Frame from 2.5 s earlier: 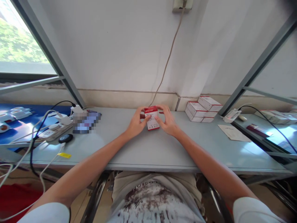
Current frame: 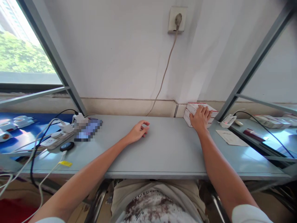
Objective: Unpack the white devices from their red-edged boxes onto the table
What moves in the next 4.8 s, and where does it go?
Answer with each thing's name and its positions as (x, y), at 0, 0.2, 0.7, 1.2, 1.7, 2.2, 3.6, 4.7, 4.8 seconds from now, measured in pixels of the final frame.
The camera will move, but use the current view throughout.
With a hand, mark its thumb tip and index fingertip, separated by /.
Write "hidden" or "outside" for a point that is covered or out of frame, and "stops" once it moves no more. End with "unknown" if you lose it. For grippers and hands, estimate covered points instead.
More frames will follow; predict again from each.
left hand: (150, 128)/(149, 125) (150, 127)/(149, 125) (144, 128)/(145, 121) (143, 129)/(142, 124) stops
right hand: (191, 114)/(198, 106) (191, 114)/(199, 106) (169, 121)/(170, 113) (167, 126)/(168, 122) stops

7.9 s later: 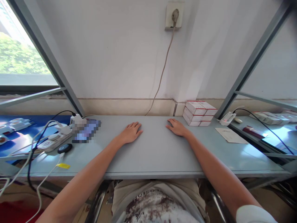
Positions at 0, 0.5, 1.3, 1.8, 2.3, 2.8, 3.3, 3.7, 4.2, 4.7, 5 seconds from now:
right hand: (167, 126)/(167, 121) (166, 126)/(167, 121) (167, 126)/(167, 121) (167, 126)/(167, 121) (167, 126)/(167, 121) (167, 126)/(167, 121) (167, 126)/(167, 121) (169, 121)/(168, 118) (187, 110)/(199, 102) (190, 111)/(204, 104) (190, 112)/(199, 106)

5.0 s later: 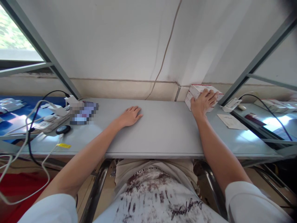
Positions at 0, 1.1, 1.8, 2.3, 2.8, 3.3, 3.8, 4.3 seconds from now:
white box with red edges: (200, 93) (146, 103) (146, 106) (150, 107) (148, 107) (147, 108) stops
left hand: (142, 114)/(141, 109) (144, 100)/(151, 105) (146, 103)/(147, 98) (153, 115)/(148, 100) (151, 114)/(147, 100) stops
right hand: (193, 96)/(204, 90) (147, 116)/(151, 102) (154, 97)/(151, 94) (156, 100)/(156, 105) (160, 99)/(156, 106) (160, 105)/(161, 103) (156, 107)/(154, 106) (154, 105)/(153, 105)

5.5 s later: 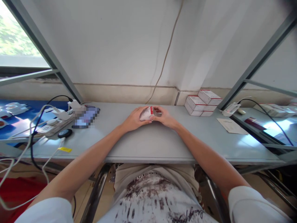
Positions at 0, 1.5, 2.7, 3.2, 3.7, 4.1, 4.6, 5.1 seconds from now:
right hand: (150, 117)/(150, 109) (152, 112)/(150, 113) (155, 116)/(154, 117) (156, 115)/(153, 117) (155, 116)/(153, 117) (156, 116)/(153, 117) (158, 113)/(156, 114) (156, 112)/(155, 115)

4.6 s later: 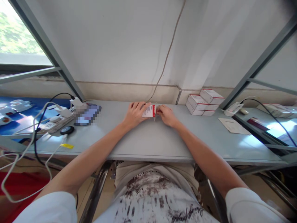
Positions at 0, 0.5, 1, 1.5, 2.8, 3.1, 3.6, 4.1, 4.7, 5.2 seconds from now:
white box with red edges: (148, 111) (146, 110) (143, 107) (145, 108) (130, 104) stops
white device: hidden hidden (155, 105) (158, 106) (161, 110) (162, 111) (162, 110) (162, 108) stops
left hand: (150, 116)/(150, 104) (150, 115)/(148, 102) (148, 113)/(143, 100) (150, 115)/(145, 101) (133, 109)/(130, 102) (133, 109)/(130, 103) (133, 109)/(129, 102) (134, 109)/(129, 101) (136, 107)/(134, 100) (141, 107)/(141, 102)
right hand: (159, 112)/(157, 113) (157, 111)/(156, 113) (160, 104)/(161, 108) (159, 103)/(161, 105) (166, 104)/(166, 105) (165, 104)/(164, 104) (163, 107)/(165, 103) (163, 110)/(160, 106) (162, 110)/(162, 103) (162, 110)/(161, 103)

